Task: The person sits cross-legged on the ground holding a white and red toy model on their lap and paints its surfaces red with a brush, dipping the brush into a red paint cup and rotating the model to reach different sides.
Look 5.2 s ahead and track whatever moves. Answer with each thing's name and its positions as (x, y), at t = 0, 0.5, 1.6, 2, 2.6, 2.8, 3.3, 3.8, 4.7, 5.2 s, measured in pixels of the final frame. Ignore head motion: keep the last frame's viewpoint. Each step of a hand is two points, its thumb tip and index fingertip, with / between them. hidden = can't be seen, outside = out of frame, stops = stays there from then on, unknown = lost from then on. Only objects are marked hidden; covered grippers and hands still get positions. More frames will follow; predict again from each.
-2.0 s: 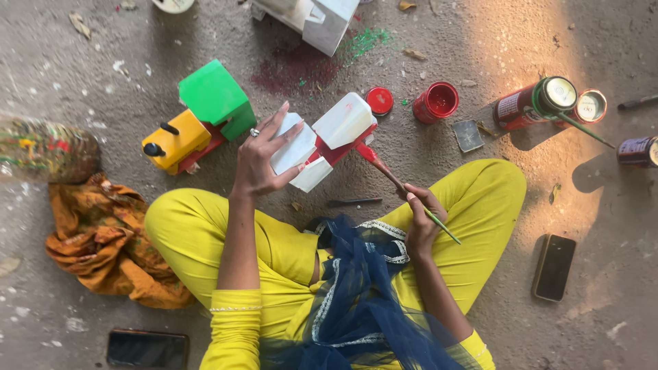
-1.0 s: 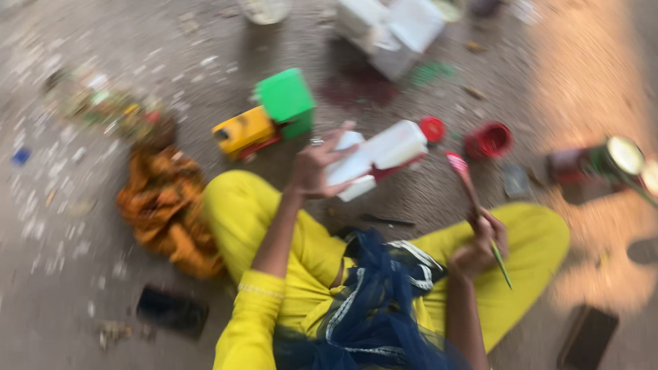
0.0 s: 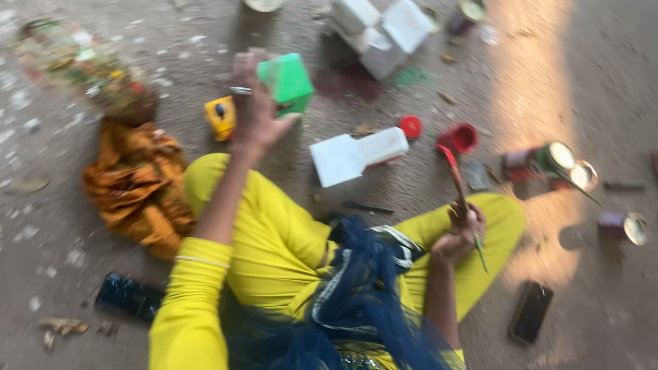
white and red toy train engine: (358, 156) (358, 156) (358, 156) (358, 156) (372, 151) (373, 144) (373, 137) (377, 127) (383, 132) (385, 132)
green-handled paintbrush with red tip: (464, 206) (467, 209) (497, 185) (491, 175) (482, 180) (480, 183) (480, 187) (474, 213) (420, 198) (430, 191)
left hand: (301, 113)/(273, 48) (265, 112)/(248, 91) (269, 127)/(256, 92) (360, 198)/(334, 132) (357, 176)/(338, 131) (360, 170)/(337, 127) (363, 164)/(337, 125) (361, 159)/(329, 122) stops
right hand: (478, 208)/(478, 199) (481, 215)/(475, 204) (498, 178)/(499, 170) (492, 170)/(492, 162) (485, 177)/(483, 171) (484, 178)/(481, 172) (480, 184)/(481, 178) (478, 221)/(477, 210) (418, 199)/(418, 190) (427, 189)/(424, 180)

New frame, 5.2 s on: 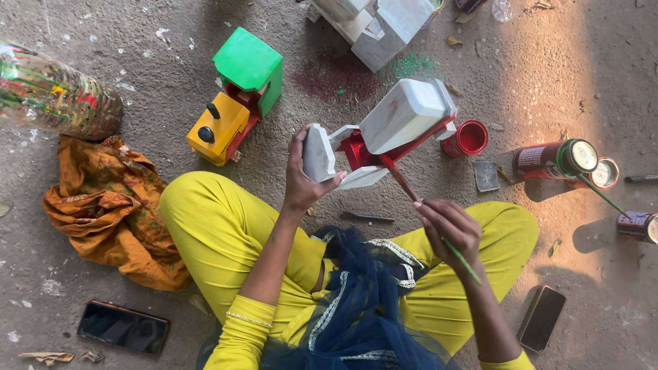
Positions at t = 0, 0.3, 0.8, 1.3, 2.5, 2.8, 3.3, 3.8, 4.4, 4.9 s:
green-handled paintbrush with red tip: (427, 215) (438, 212) (436, 208) (436, 209) (414, 213) (417, 217) (420, 210) (416, 211) (431, 212) (415, 221)
left hand: (344, 176)/(312, 126) (344, 177)/(310, 125) (341, 177)/(310, 126) (338, 176)/(305, 125) (335, 173)/(299, 121) stops
right hand: (424, 212)/(419, 203) (431, 206)/(426, 197) (428, 205)/(421, 194) (427, 205)/(419, 195) (408, 208)/(402, 201) (409, 204)/(403, 196) (412, 205)/(406, 199) (412, 210)/(405, 201) (425, 207)/(420, 200) (408, 212)/(401, 204)

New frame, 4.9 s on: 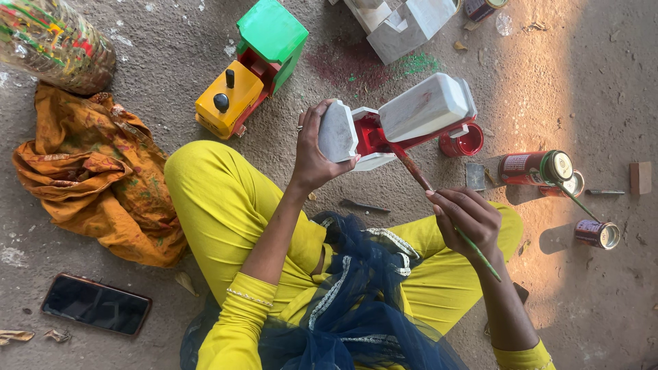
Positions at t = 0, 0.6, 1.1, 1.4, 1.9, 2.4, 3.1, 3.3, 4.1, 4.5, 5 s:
white and red toy train engine: (394, 121) (393, 122) (393, 122) (392, 121) (391, 121) (390, 120) (388, 122) (389, 123) (377, 131) (374, 137) (383, 147)
green-handled paintbrush with red tip: (443, 208) (435, 212) (431, 210) (438, 211) (436, 211) (435, 208) (431, 206) (435, 207) (417, 224) (408, 227) (395, 219)
left hand: (359, 159)/(333, 102) (359, 159)/(332, 101) (359, 159)/(333, 101) (358, 159)/(333, 101) (357, 159)/(332, 101) (355, 158)/(331, 101) (352, 156)/(328, 100) (354, 157)/(330, 100) (350, 173)/(342, 129) (342, 171)/(353, 138) (355, 178)/(361, 136)
right hand: (436, 200)/(432, 191) (432, 201)/(427, 197) (428, 199)/(424, 195) (432, 199)/(429, 195) (430, 198)/(426, 193) (430, 199)/(425, 194) (428, 201)/(424, 194) (429, 204)/(427, 196) (412, 224)/(413, 213) (405, 225)/(409, 217) (390, 217)/(395, 207)

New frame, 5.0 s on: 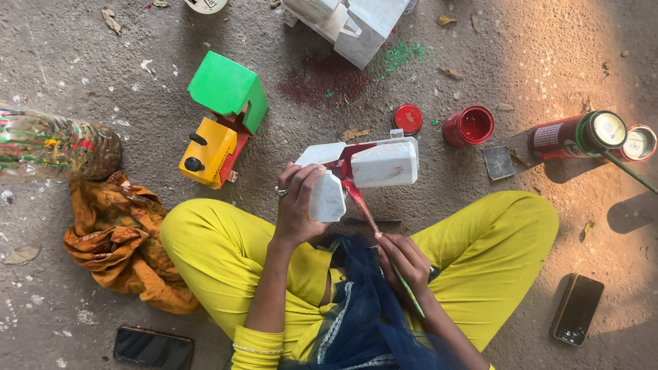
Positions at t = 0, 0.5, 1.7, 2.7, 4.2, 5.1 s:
white and red toy train engine: (355, 172) (361, 178) (367, 185) (370, 192) (371, 190) (369, 185)
green-handled paintbrush with red tip: (385, 247) (387, 232) (396, 239) (412, 237) (414, 236) (419, 225)
left hand: (337, 208)/(322, 170) (338, 211)/(325, 165) (341, 212)/(334, 163) (338, 214)/(340, 172) stops
right hand: (381, 244)/(381, 234) (385, 234)/(384, 225) (390, 239)/(386, 229) (402, 236)/(394, 225) (405, 241)/(398, 228) (408, 227)/(404, 216)

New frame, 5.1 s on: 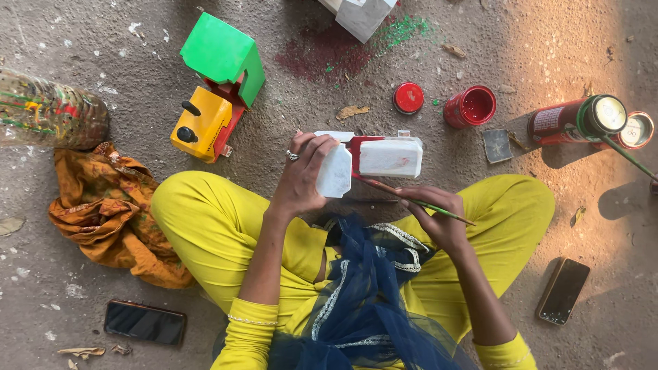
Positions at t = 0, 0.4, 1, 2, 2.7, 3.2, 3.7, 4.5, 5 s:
green-handled paintbrush with red tip: (414, 200) (427, 215) (420, 219) (418, 197) (419, 192) (412, 195) (397, 204) (392, 211) (389, 209)
left hand: (332, 187)/(334, 142) (334, 188)/(330, 139) (331, 187)/(320, 139) (332, 189)/(322, 140) (332, 187)/(323, 139) (328, 185)/(317, 134) (326, 182)/(315, 130) stops
right hand: (403, 203)/(400, 191) (421, 217)/(420, 206) (426, 222)/(420, 213) (412, 189)/(403, 185) (412, 186)/(402, 183) (412, 190)/(401, 186) (400, 204)/(394, 195) (383, 200)/(385, 193) (385, 203)/(382, 194)

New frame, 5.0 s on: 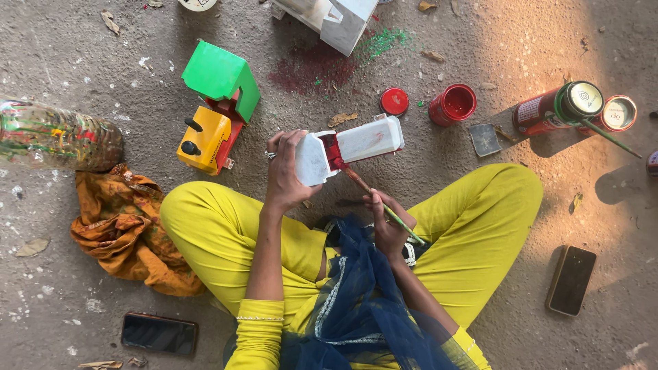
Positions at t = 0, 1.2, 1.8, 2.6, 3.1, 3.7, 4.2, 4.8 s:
white and red toy train engine: (347, 147) (350, 174) (351, 165) (325, 143) (326, 145) (325, 146) (318, 138) (309, 141)
green-handled paintbrush with red tip: (380, 202) (402, 210) (463, 241) (425, 152) (437, 149) (438, 147) (433, 153) (401, 171)
left hand: (320, 181)/(304, 131) (324, 203)/(312, 169) (318, 173)/(340, 121) (283, 160)/(266, 150) (340, 184)/(328, 164) (374, 190)/(302, 160) (355, 181)/(302, 158) (335, 185)/(319, 166)
right hand: (376, 197)/(373, 189) (398, 202)/(392, 197) (482, 246)/(472, 236) (426, 154)/(420, 148) (446, 144)/(439, 135) (446, 136)/(440, 125) (441, 141)/(433, 128) (411, 162)/(405, 152)

